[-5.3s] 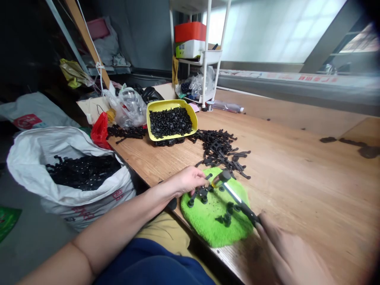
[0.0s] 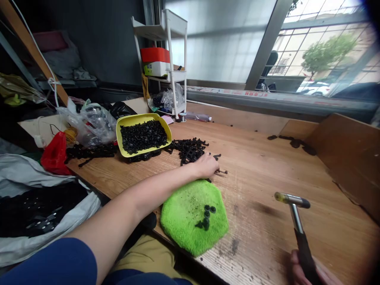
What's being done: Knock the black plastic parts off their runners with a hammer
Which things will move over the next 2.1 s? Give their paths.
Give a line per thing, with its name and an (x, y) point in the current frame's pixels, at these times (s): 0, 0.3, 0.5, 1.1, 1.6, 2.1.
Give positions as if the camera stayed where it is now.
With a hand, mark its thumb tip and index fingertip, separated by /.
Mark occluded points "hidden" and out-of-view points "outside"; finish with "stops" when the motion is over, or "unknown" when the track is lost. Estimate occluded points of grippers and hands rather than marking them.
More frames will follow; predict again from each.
small hammer with black grip: hidden hidden hidden (290, 234) (294, 240) (296, 241)
black plastic runner piece: hidden (206, 152) (174, 150) (159, 186) stops
left hand: (215, 172)/(214, 173) (206, 156)/(210, 154) (177, 156)/(174, 150) (211, 239)/(210, 222) (192, 213)/(199, 210) (189, 212)/(196, 210)

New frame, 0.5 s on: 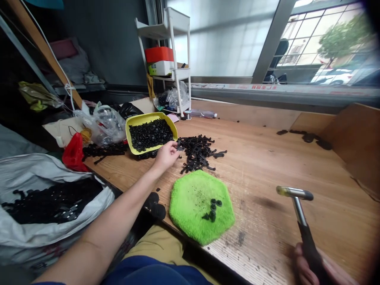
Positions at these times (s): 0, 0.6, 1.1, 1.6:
small hammer with black grip: hidden (297, 227) (301, 233) (303, 234)
black plastic runner piece: (179, 147) (167, 181) stops
left hand: (183, 153)/(180, 147) (217, 229)/(216, 214) (198, 206)/(205, 204) (195, 205)/(202, 203)

